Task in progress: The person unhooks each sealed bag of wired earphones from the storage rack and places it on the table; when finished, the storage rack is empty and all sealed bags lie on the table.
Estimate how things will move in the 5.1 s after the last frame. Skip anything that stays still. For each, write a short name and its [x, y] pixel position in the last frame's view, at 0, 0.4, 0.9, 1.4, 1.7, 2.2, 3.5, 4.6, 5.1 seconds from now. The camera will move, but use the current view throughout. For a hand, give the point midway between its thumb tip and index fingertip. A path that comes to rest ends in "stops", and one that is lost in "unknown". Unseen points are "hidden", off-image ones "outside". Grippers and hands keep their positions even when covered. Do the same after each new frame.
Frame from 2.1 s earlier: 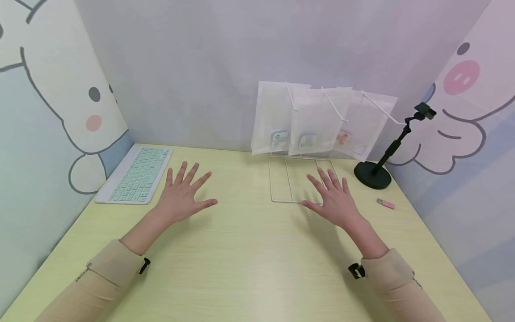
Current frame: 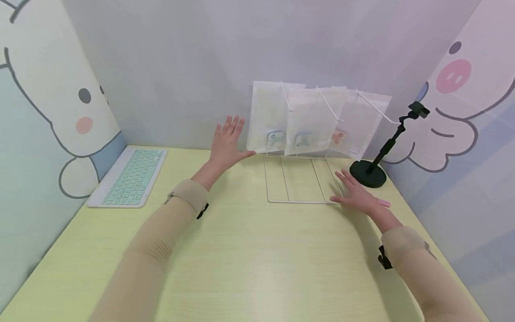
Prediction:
white sealed bag with light blue earphones: [269, 119] [269, 119] [270, 119] [267, 119] [264, 118] [259, 116] [250, 126] [220, 135] [206, 152]
left hand: [248, 135] [252, 131] [256, 134] [251, 132] [246, 129] [236, 121] [221, 118] [191, 149] [189, 162]

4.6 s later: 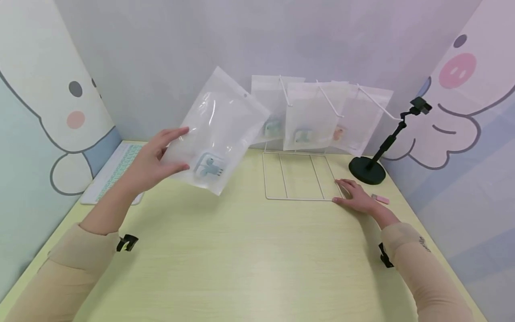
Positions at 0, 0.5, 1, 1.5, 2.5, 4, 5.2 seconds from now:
white sealed bag with light blue earphones: [216, 132] [200, 149] [200, 158] [195, 166] [191, 170] [189, 166] [189, 166]
left hand: [186, 146] [185, 160] [181, 163] [177, 173] [176, 175] [251, 122] [245, 126]

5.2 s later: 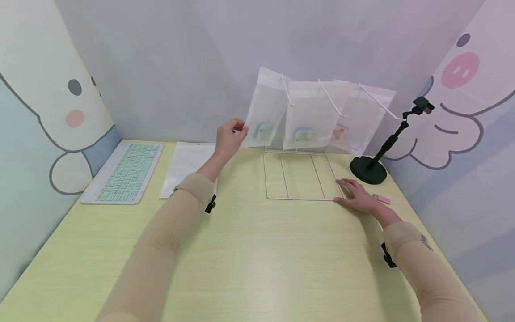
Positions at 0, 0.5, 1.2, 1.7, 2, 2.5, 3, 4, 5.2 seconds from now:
white sealed bag with teal earphones: [266, 108] [261, 107] [254, 107] [252, 108] [248, 108] [246, 113] [243, 118] [232, 133] [229, 162]
left hand: [246, 125] [238, 119] [228, 114] [227, 121] [223, 120] [213, 120] [207, 123] [195, 137] [211, 163]

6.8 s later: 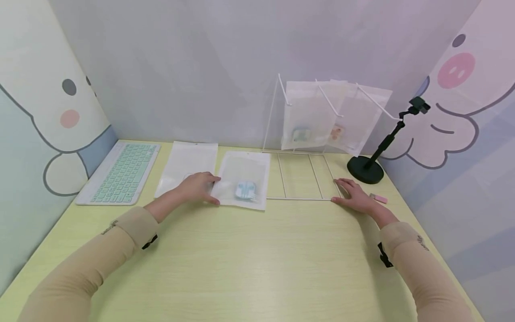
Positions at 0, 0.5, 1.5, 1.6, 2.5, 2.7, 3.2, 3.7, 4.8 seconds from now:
left hand: [218, 192] [223, 192] [226, 174] [231, 168] [267, 155] [267, 165] [266, 177] stops

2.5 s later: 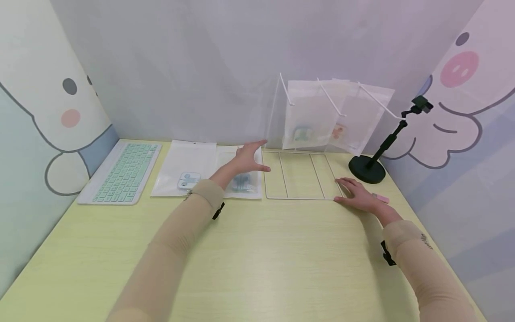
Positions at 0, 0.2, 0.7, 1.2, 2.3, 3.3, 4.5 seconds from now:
white sealed bag with pale blue earphones: [312, 115] [312, 115] [312, 115] [312, 115] [314, 114] [319, 115] [346, 122]
left hand: [269, 155] [269, 164] [267, 176] stops
right hand: [339, 190] [340, 191] [339, 190] [341, 168] [340, 123] [340, 129] [373, 123]

